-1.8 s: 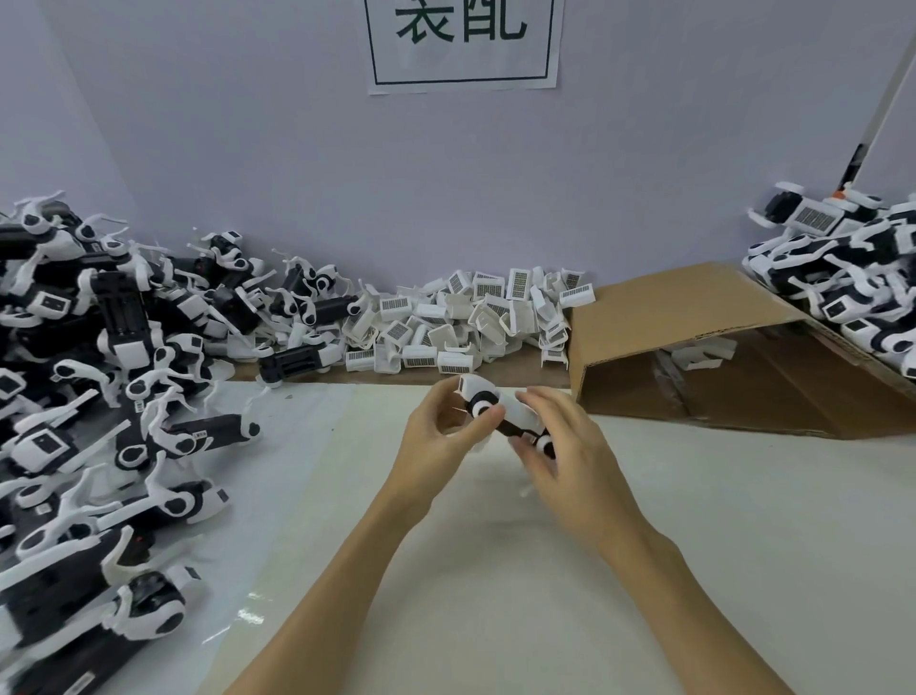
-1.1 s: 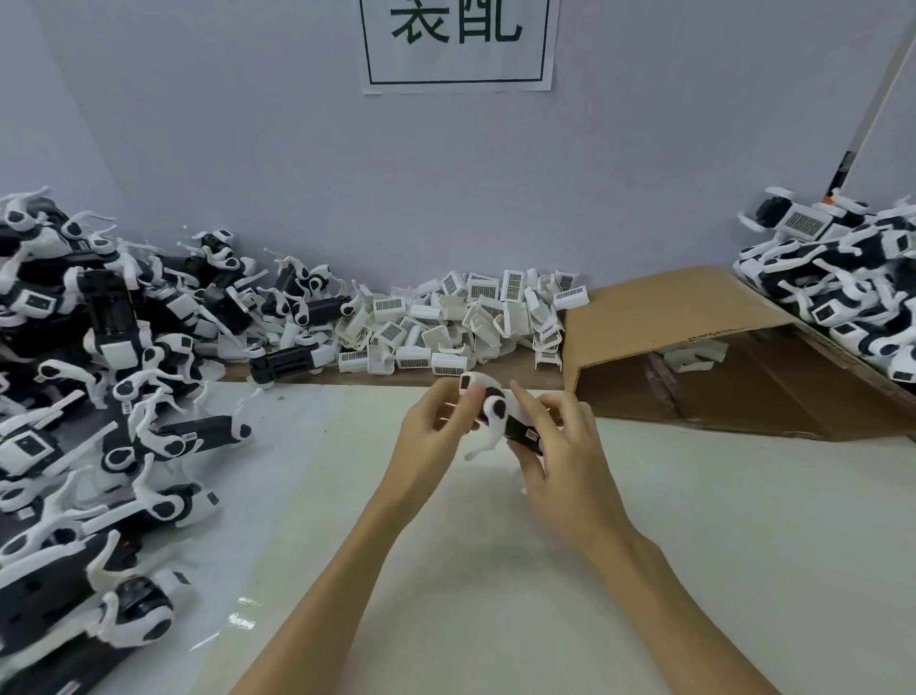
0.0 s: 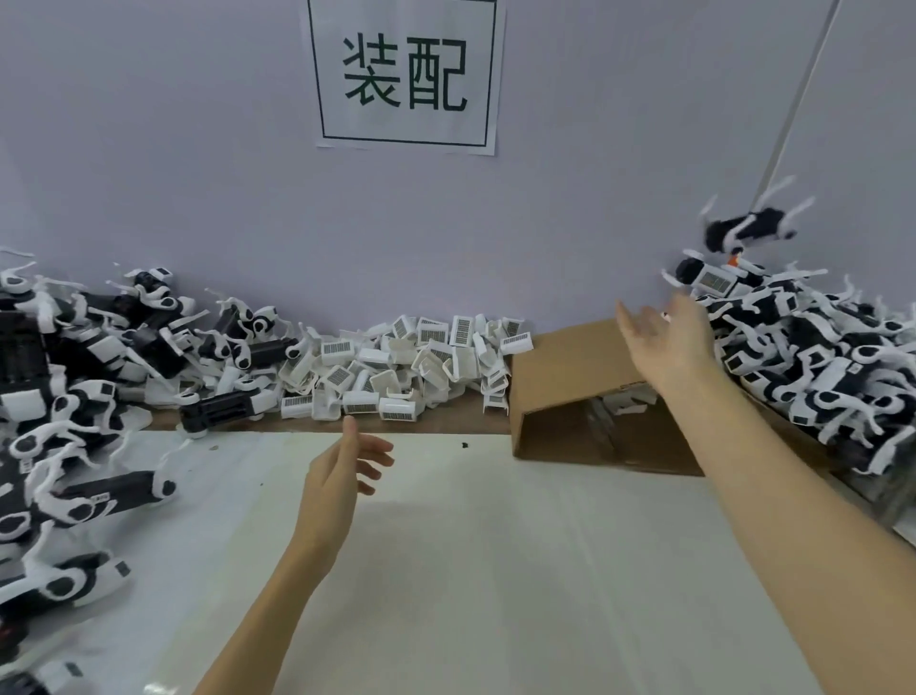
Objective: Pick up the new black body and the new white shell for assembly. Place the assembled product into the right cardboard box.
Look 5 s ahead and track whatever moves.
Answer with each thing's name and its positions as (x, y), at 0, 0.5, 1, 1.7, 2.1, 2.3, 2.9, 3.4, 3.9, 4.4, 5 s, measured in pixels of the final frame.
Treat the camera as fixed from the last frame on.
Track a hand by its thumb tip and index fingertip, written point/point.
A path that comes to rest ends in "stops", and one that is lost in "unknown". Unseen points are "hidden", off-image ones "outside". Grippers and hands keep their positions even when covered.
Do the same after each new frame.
black and white toy robot dog: (114, 492) (114, 492) (180, 453) (439, 454) (429, 465) (434, 456) (440, 466) (424, 465) (459, 470) (449, 470) (467, 475)
left hand: (347, 419)/(389, 450) (327, 456)/(321, 445) (237, 452)/(264, 421) (406, 433)/(415, 437) (394, 424)/(379, 473) (408, 420)/(397, 457) (417, 435)/(430, 458) (384, 427)/(409, 450) (433, 448)/(440, 449) (449, 456)/(414, 425) (423, 448)/(451, 431)
right hand: (662, 291)/(651, 292) (454, 473)/(430, 475) (447, 476)/(424, 481) (464, 462)/(465, 440) (455, 476)/(468, 456) (468, 456)/(467, 457) (467, 457)/(458, 459) (446, 492)/(457, 422) (477, 457)/(464, 457) (487, 453)/(467, 450) (491, 469)/(470, 462)

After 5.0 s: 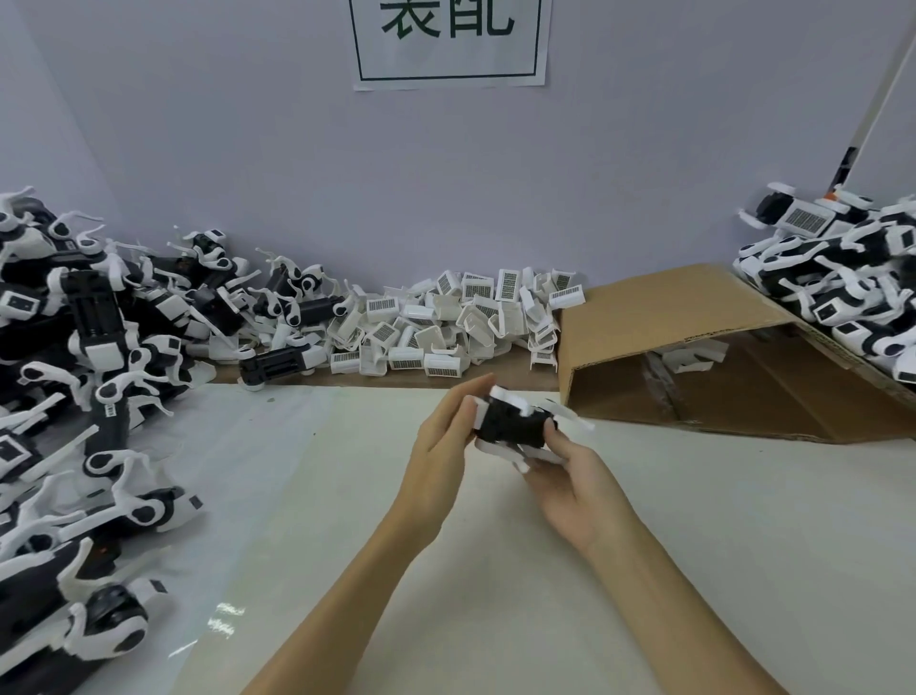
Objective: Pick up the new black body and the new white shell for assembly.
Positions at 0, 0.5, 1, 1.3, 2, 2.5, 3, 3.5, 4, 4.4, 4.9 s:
black and white toy robot dog: (514, 424) (482, 407) (404, 404) (395, 405) (424, 418) (448, 435) (460, 441) (472, 444) (486, 443) stops
white shell with grid panel: (442, 364) (442, 364) (442, 364) (439, 363) (493, 403) (485, 430) (470, 428) (477, 438) (494, 435) stops
left hand: (468, 400)/(497, 384) (443, 390)/(460, 407) (363, 366)/(382, 392) (351, 371)/(374, 395) (386, 375)/(405, 399) (396, 381)/(433, 413) (413, 383)/(444, 416) (438, 385)/(465, 423) (486, 404)/(485, 414) (481, 400)/(476, 421) (480, 399)/(476, 424)
right hand: (539, 424)/(517, 417) (497, 444)/(508, 394) (469, 376)/(452, 371) (454, 374)/(440, 359) (516, 412)/(510, 394) (515, 424)/(499, 416) (504, 426)/(485, 396) (479, 477)/(479, 419) (481, 465)/(495, 408) (495, 464)/(505, 419) (488, 464)/(498, 416)

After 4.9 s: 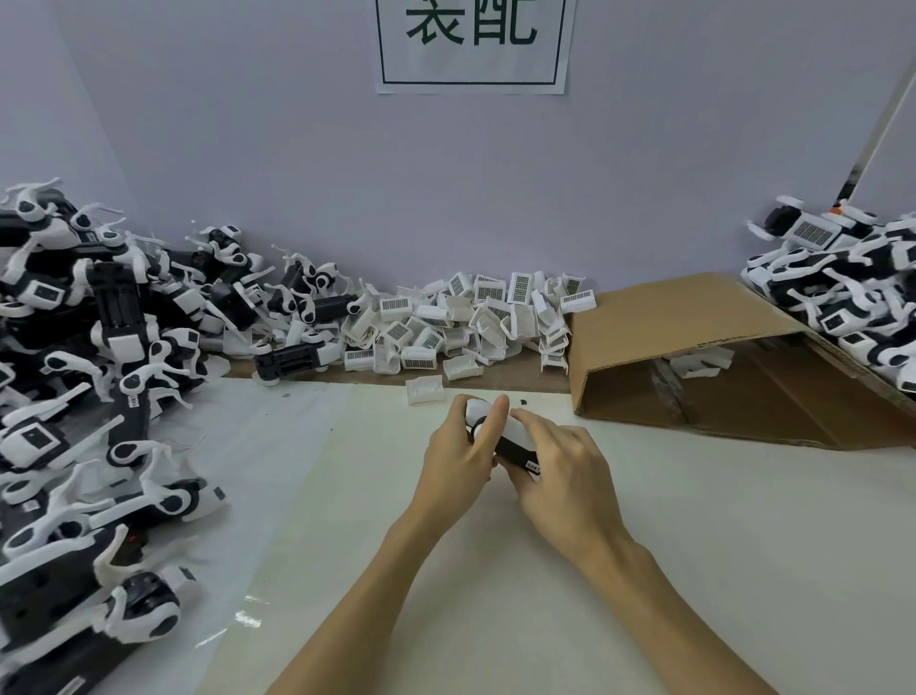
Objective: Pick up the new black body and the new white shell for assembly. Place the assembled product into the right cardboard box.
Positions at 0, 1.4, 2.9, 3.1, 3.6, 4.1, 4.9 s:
black and white toy robot dog: (508, 441) (519, 441) (532, 429) (522, 427) (497, 416) (440, 451) (555, 348)
white shell with grid panel: (517, 433) (535, 445) hidden hidden (503, 408) (424, 450) hidden
left hand: (502, 399)/(496, 423) (523, 419)/(506, 410) (509, 398)/(528, 400) (542, 419)/(523, 391) (478, 385)/(479, 361) (342, 385)/(381, 437) (416, 374)/(422, 360)
right hand: (507, 463)/(518, 415) (549, 418)/(534, 434) (526, 453)/(518, 399) (518, 450)/(523, 403) (531, 443)/(520, 422) (469, 479)/(464, 415) (585, 344)/(575, 385)

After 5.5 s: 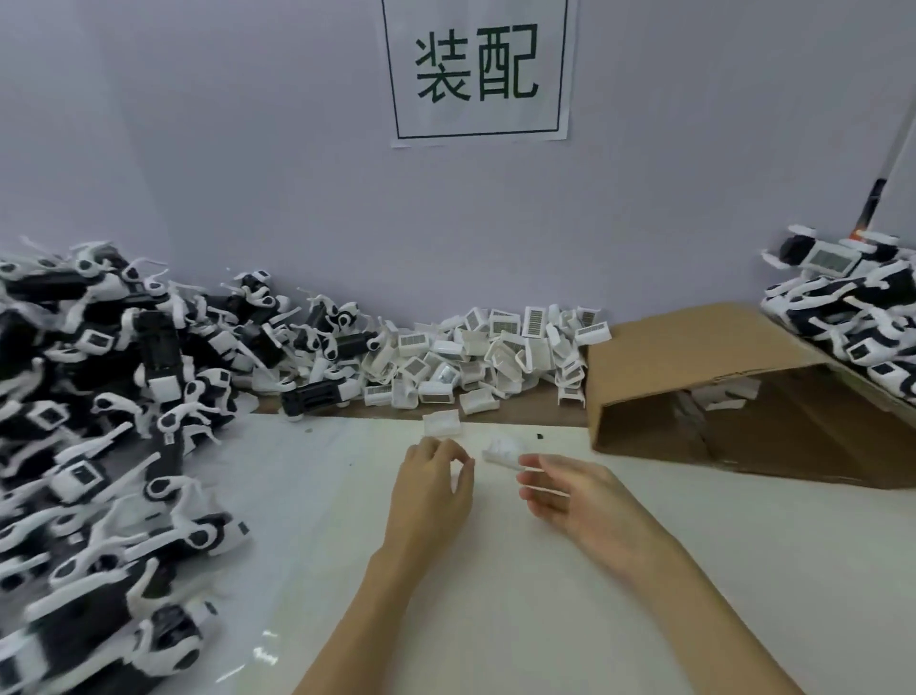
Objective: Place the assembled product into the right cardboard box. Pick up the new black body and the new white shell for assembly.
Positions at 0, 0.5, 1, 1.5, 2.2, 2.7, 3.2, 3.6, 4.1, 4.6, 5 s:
black and white toy robot dog: (175, 542) (170, 545) (426, 450) (537, 463) (534, 462) (537, 467) (520, 453) (542, 467) (551, 467) (532, 473) (517, 468)
left hand: (467, 461)/(463, 460) (255, 488)/(237, 473) (467, 436)/(469, 435) (531, 450)/(516, 413) (502, 431)/(508, 455) (479, 422)/(505, 455) (510, 478)/(502, 413) (496, 486)/(520, 418) (491, 419)/(525, 430) (502, 432)/(505, 472) (486, 425)/(492, 470)
right hand: (541, 463)/(522, 469) (520, 480)/(499, 486) (527, 478)/(504, 478) (547, 443)/(514, 453) (563, 440)/(537, 448) (571, 442)/(545, 447) (579, 427)/(537, 443) (570, 449)/(534, 464) (570, 457)/(532, 470) (566, 445)/(535, 462) (558, 446)/(525, 465)

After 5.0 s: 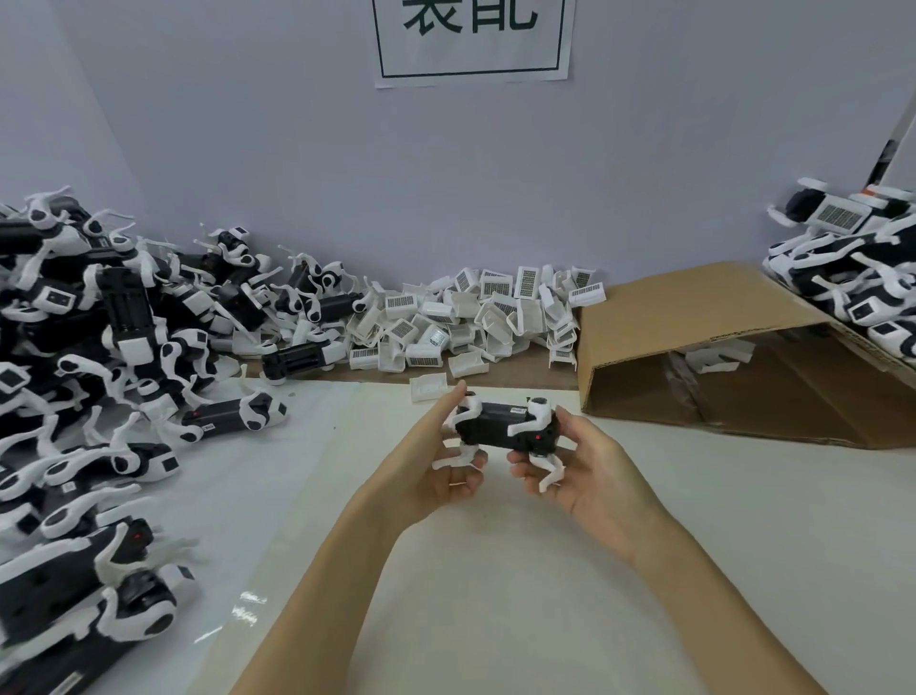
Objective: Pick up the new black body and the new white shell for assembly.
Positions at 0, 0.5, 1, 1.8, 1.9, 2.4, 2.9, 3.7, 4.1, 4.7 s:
black and white toy robot dog: (504, 426) (547, 414) (533, 416) (537, 421) (530, 429) (491, 398) (526, 399) (389, 404) (404, 412) (478, 435)
white shell with grid panel: hidden hidden hidden hidden hidden hidden hidden (488, 418) (517, 413) (528, 401)
left hand: (476, 386)/(482, 432) (533, 410)/(524, 419) (508, 399)/(506, 414) (551, 447)/(536, 370) (547, 458)/(534, 379) (442, 358)/(470, 395) (511, 414)/(500, 358) (333, 399)/(362, 400) (354, 398)/(376, 403) (414, 385)/(456, 415)
right hand: (551, 407)/(516, 427) (536, 422)/(516, 408) (563, 396)/(544, 397) (515, 457)/(542, 379) (517, 466)/(546, 381) (532, 409)/(515, 420) (526, 438)/(537, 384) (498, 437)/(485, 398) (519, 418)/(530, 396) (528, 409)/(526, 381)

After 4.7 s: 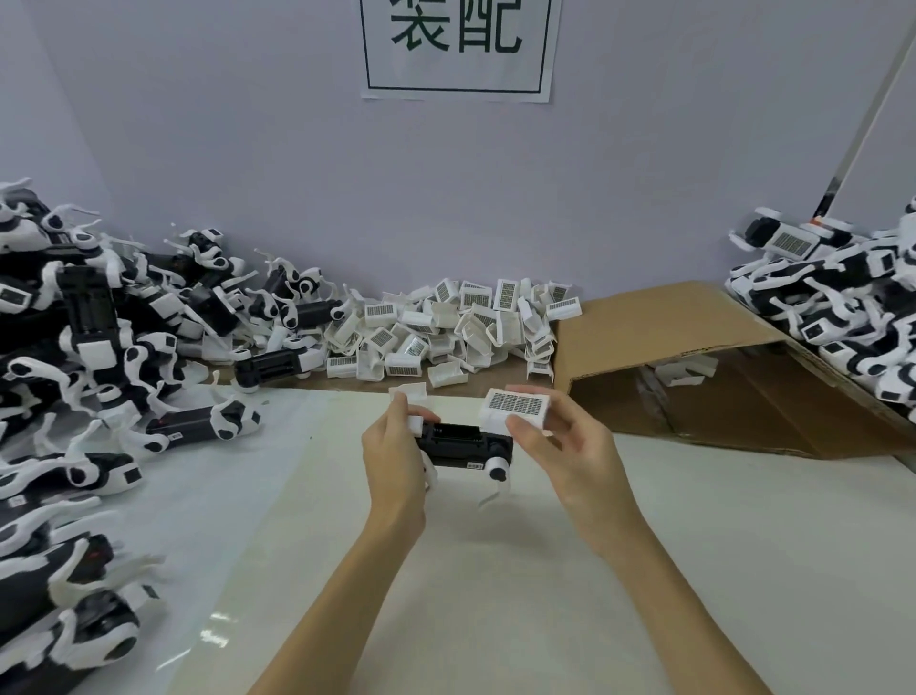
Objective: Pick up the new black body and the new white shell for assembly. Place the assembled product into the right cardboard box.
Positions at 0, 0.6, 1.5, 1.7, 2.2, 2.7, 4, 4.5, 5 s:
black and white toy robot dog: (461, 446) (477, 462) (506, 444) (508, 433) (491, 441) (483, 438) (496, 439) (720, 198) hidden
white shell with grid panel: (514, 411) (477, 452) (517, 437) (522, 424) (499, 450) (492, 435) (514, 430) hidden hidden
left hand: (397, 394)/(439, 425) (414, 401)/(464, 429) (486, 398)/(492, 421) (503, 413)/(480, 423) (498, 440)/(482, 403) (482, 399)/(480, 407) (501, 419)/(481, 418) (394, 379)/(437, 411) (452, 420)/(456, 446)
right hand: (513, 419)/(510, 392) (476, 459)/(472, 424) (502, 460)/(510, 410) (512, 460)/(519, 405) (510, 458)/(507, 433) (483, 467)/(494, 410) (501, 459)/(511, 420) (733, 217)/(687, 247) (553, 425)/(526, 430)

